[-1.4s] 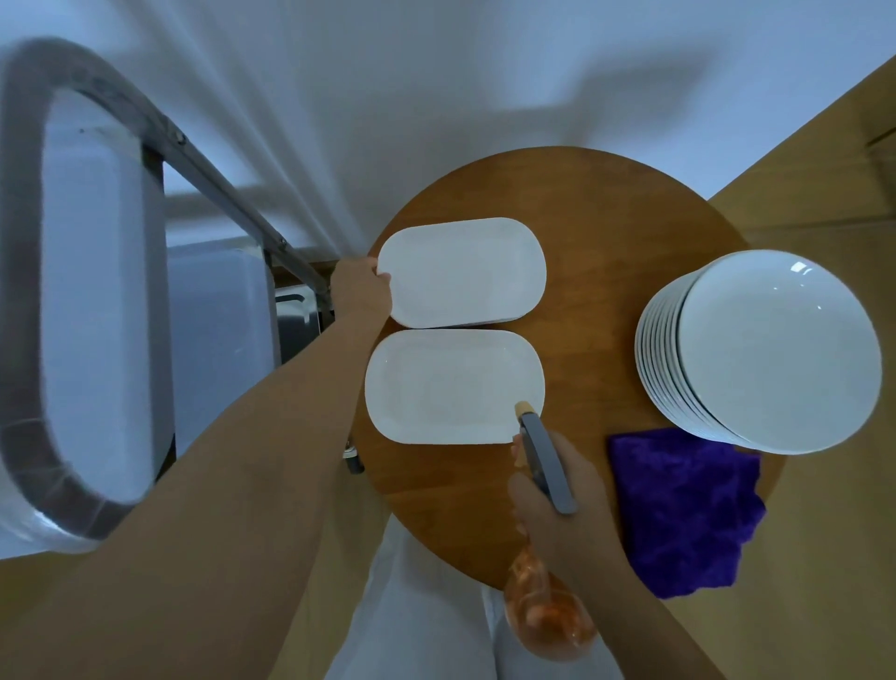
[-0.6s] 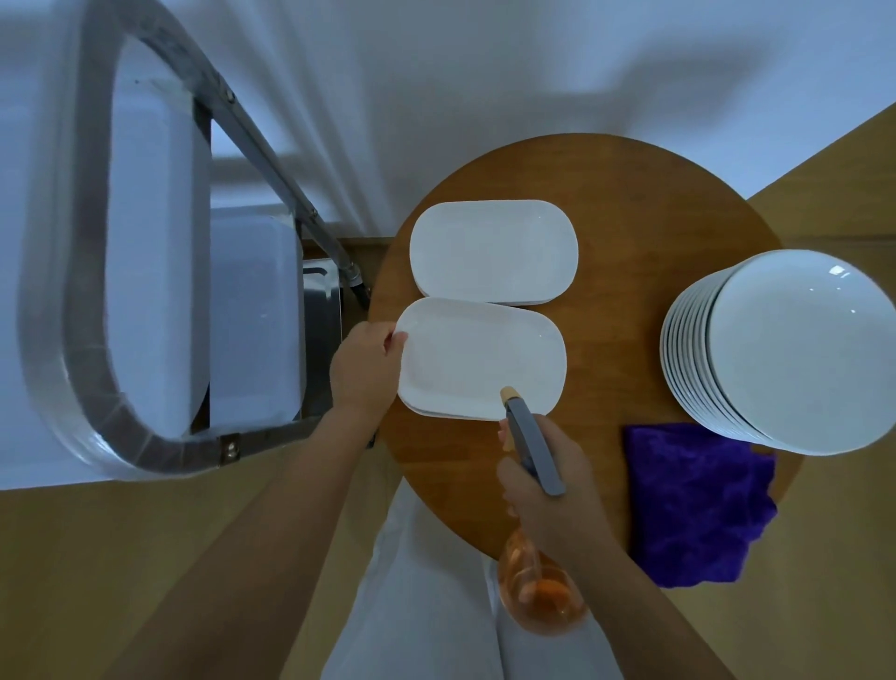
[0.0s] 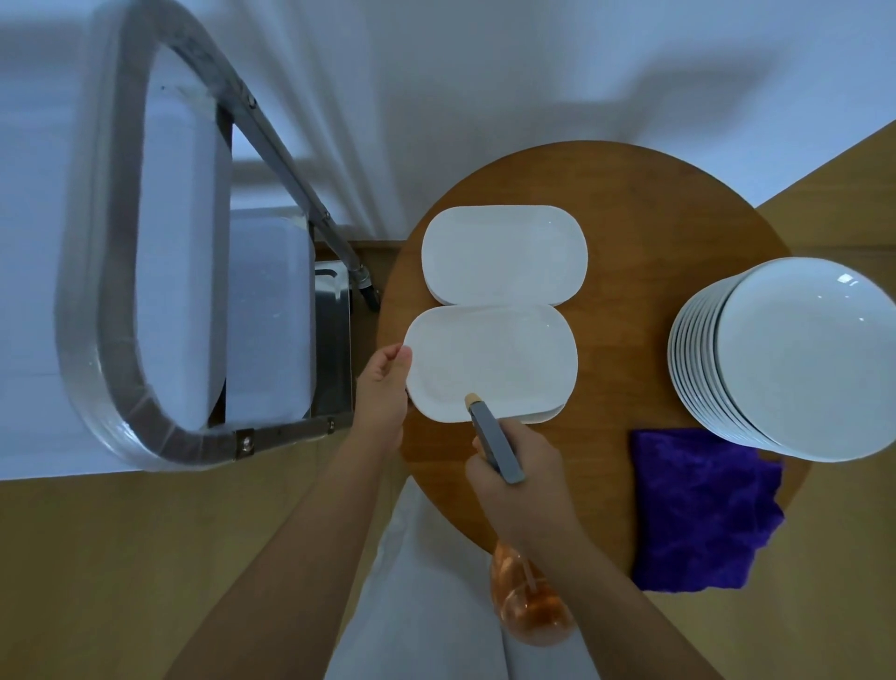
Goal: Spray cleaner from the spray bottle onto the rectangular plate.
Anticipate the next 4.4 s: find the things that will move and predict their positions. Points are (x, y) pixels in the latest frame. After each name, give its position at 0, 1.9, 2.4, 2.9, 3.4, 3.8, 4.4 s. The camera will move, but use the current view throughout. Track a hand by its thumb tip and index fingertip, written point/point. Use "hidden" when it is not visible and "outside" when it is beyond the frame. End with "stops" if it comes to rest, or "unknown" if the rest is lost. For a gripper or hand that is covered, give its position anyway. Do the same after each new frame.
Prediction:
white rectangular plate: (490, 362) (510, 246) stops
white rectangular plate: hidden (498, 358) (492, 362) (487, 363) (490, 359) (495, 355) (502, 335)
orange spray bottle with grey trigger: (521, 538) (606, 528) (566, 521) (541, 549) (540, 568) (593, 564) (570, 568)
left hand: (405, 344)/(412, 345) (420, 236)/(419, 238) (411, 350)/(404, 360) (399, 336)/(401, 344) (403, 349)/(410, 341) (404, 343)/(413, 337) (408, 328)/(417, 325)
right hand: (468, 453)/(475, 461) (568, 456)/(572, 433) (516, 456)/(521, 438) (490, 472)/(495, 474) (488, 478)/(499, 490) (560, 466)/(570, 481) (534, 488)/(538, 487)

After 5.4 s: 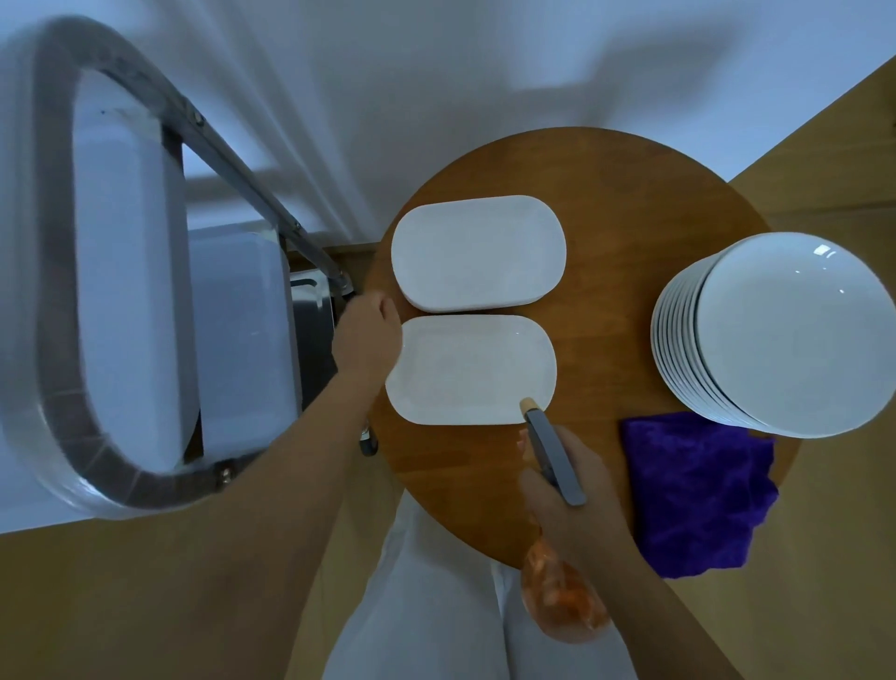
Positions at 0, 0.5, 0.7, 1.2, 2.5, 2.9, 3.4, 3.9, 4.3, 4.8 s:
white rectangular plate: (470, 369) (461, 372) (462, 371) (479, 370) (476, 250) stops
orange spray bottle with grey trigger: (560, 538) (529, 551) (515, 566) (545, 565) (553, 549) (541, 530) (524, 538) (513, 556) (538, 557) (547, 564)
left hand: (387, 295)/(392, 313) (384, 350)/(377, 363) (381, 357)/(381, 355) (382, 360)/(390, 355) (386, 242)/(387, 249) (376, 263)/(384, 278) (388, 366)/(385, 389) (381, 372)/(386, 369) (382, 377)/(388, 372) (382, 359)/(393, 356)
right hand: (518, 466)/(521, 465) (480, 475)/(482, 475) (461, 488)/(465, 488) (516, 483)/(520, 484) (520, 474)/(523, 459) (506, 458)/(511, 452) (485, 468)/(485, 460) (458, 483)/(466, 484) (499, 473)/(503, 477) (498, 489)/(500, 489)

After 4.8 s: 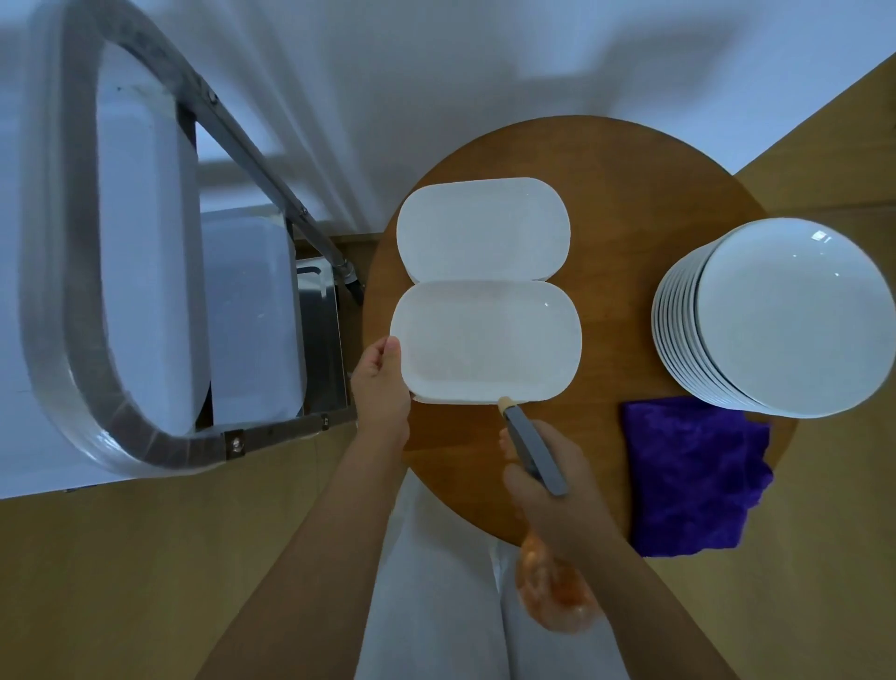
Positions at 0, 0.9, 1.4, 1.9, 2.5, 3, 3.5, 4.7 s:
white rectangular plate: (486, 341) (486, 220) (483, 228) stops
white rectangular plate: hidden (477, 344) (471, 347) (492, 355) (491, 347) (456, 369) (455, 382) (544, 398)
orange spray bottle with grey trigger: (549, 530) (552, 450) (539, 454) (533, 514) (585, 517) (603, 354) (584, 303) (738, 252)
purple cloth: (694, 474) (694, 474) (694, 474) (694, 474) (694, 474) (694, 474) (694, 474) (740, 477)
left hand: (389, 337)/(400, 334) (407, 225)/(391, 225) (400, 347)/(393, 352) (415, 353)/(416, 352) (411, 349)/(414, 347) (375, 374)/(380, 374) (378, 389)/(382, 390) (437, 400)/(445, 399)
right hand: (501, 459)/(504, 459) (519, 428)/(523, 401) (510, 419)/(513, 406) (482, 445)/(491, 450) (558, 436)/(563, 450) (625, 321)/(662, 302) (586, 277)/(628, 263) (641, 426)/(645, 408)

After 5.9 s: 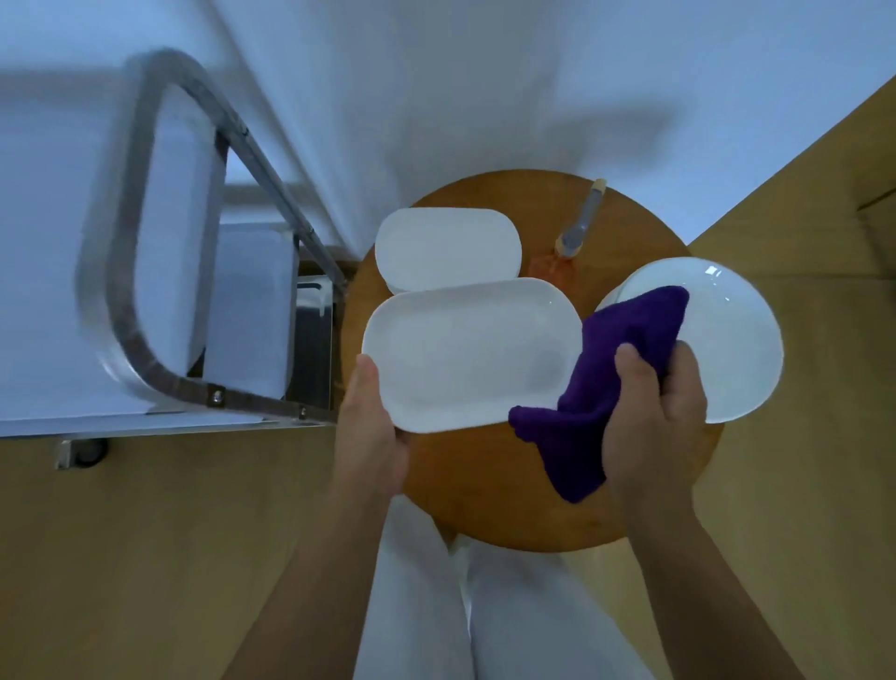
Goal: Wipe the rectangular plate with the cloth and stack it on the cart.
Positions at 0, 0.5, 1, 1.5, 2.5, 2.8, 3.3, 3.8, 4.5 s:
white rectangular plate: (472, 355) (464, 344) (453, 329) (421, 342) (456, 388) (446, 331) (434, 326) (443, 387) (404, 303)
purple cloth: (602, 388) (365, 525) (375, 447) (508, 395) (506, 378) hidden (434, 607) (544, 356) (338, 567)
right hand: (615, 343)/(617, 337) (330, 377)/(346, 305) (314, 317)/(340, 236) (502, 265)/(533, 200) (474, 260)/(493, 180) (394, 338)/(404, 253) (402, 459)/(391, 411) (508, 328)/(481, 282) (357, 470)/(377, 382)

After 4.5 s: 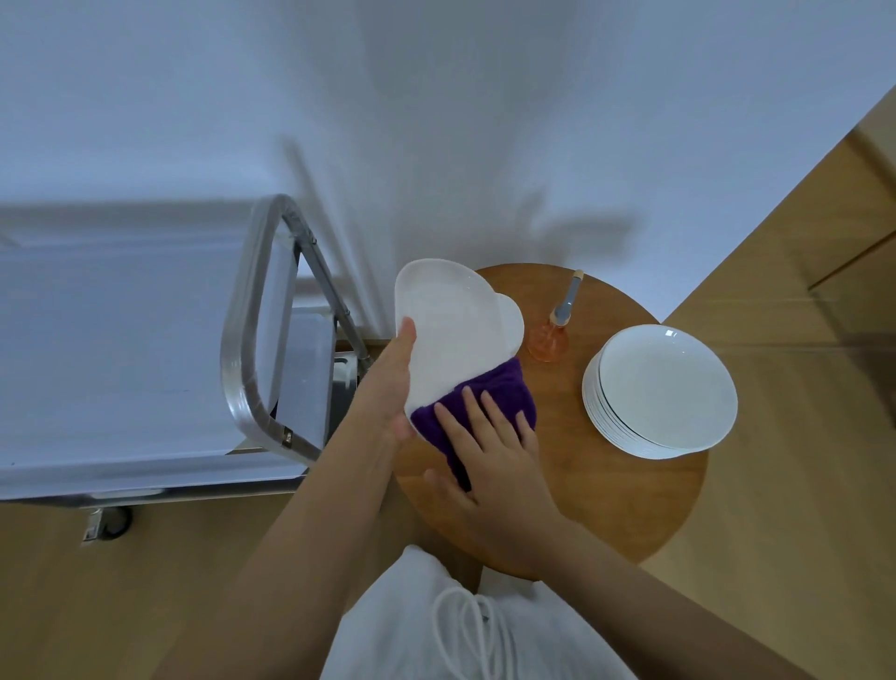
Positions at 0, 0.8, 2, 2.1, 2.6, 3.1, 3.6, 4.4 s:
white rectangular plate: (451, 351) (462, 350) (470, 346) (467, 334) (481, 346) (471, 285) (503, 332) (503, 312)
purple cloth: (476, 409) (567, 407) (550, 367) (553, 367) (573, 366) (503, 347) (536, 365) (508, 404)
left hand: (411, 319)/(443, 333) (419, 359)/(417, 321) (451, 362)/(455, 326) (444, 351)/(446, 309) (384, 275)/(469, 300) (455, 278)/(493, 286) (517, 331)/(526, 317) (520, 335)/(520, 317)
right hand: (428, 455)/(435, 403) (562, 303)/(549, 316) (534, 285)/(524, 254) (532, 298)/(548, 253) (533, 314)/(552, 262) (492, 345)/(486, 295) (530, 254)/(547, 216) (533, 315)/(520, 316)

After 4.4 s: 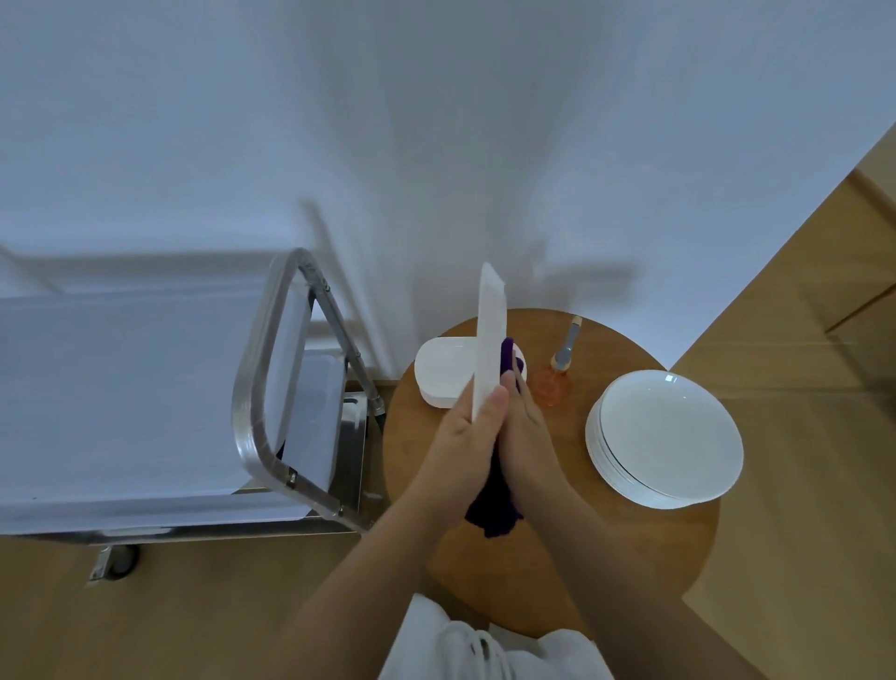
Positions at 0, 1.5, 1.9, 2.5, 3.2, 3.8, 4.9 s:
white rectangular plate: (490, 360) (509, 412) (473, 391) (490, 421) (416, 386) (146, 356) (240, 386)
purple cloth: (498, 449) (568, 381) (523, 432) (552, 409) (463, 492) (301, 428) (332, 430)
left hand: (505, 383)/(508, 365) (480, 376)/(492, 341) (419, 377)/(431, 376) (455, 382)/(478, 373) (354, 379)/(372, 378) (102, 360)/(120, 359) (203, 396)/(200, 389)
right hand: (521, 363)/(512, 363) (490, 338)/(502, 300) (443, 458)/(416, 414) (505, 408)/(496, 353) (462, 427)/(480, 392) (309, 374)/(327, 351) (348, 382)/(366, 363)

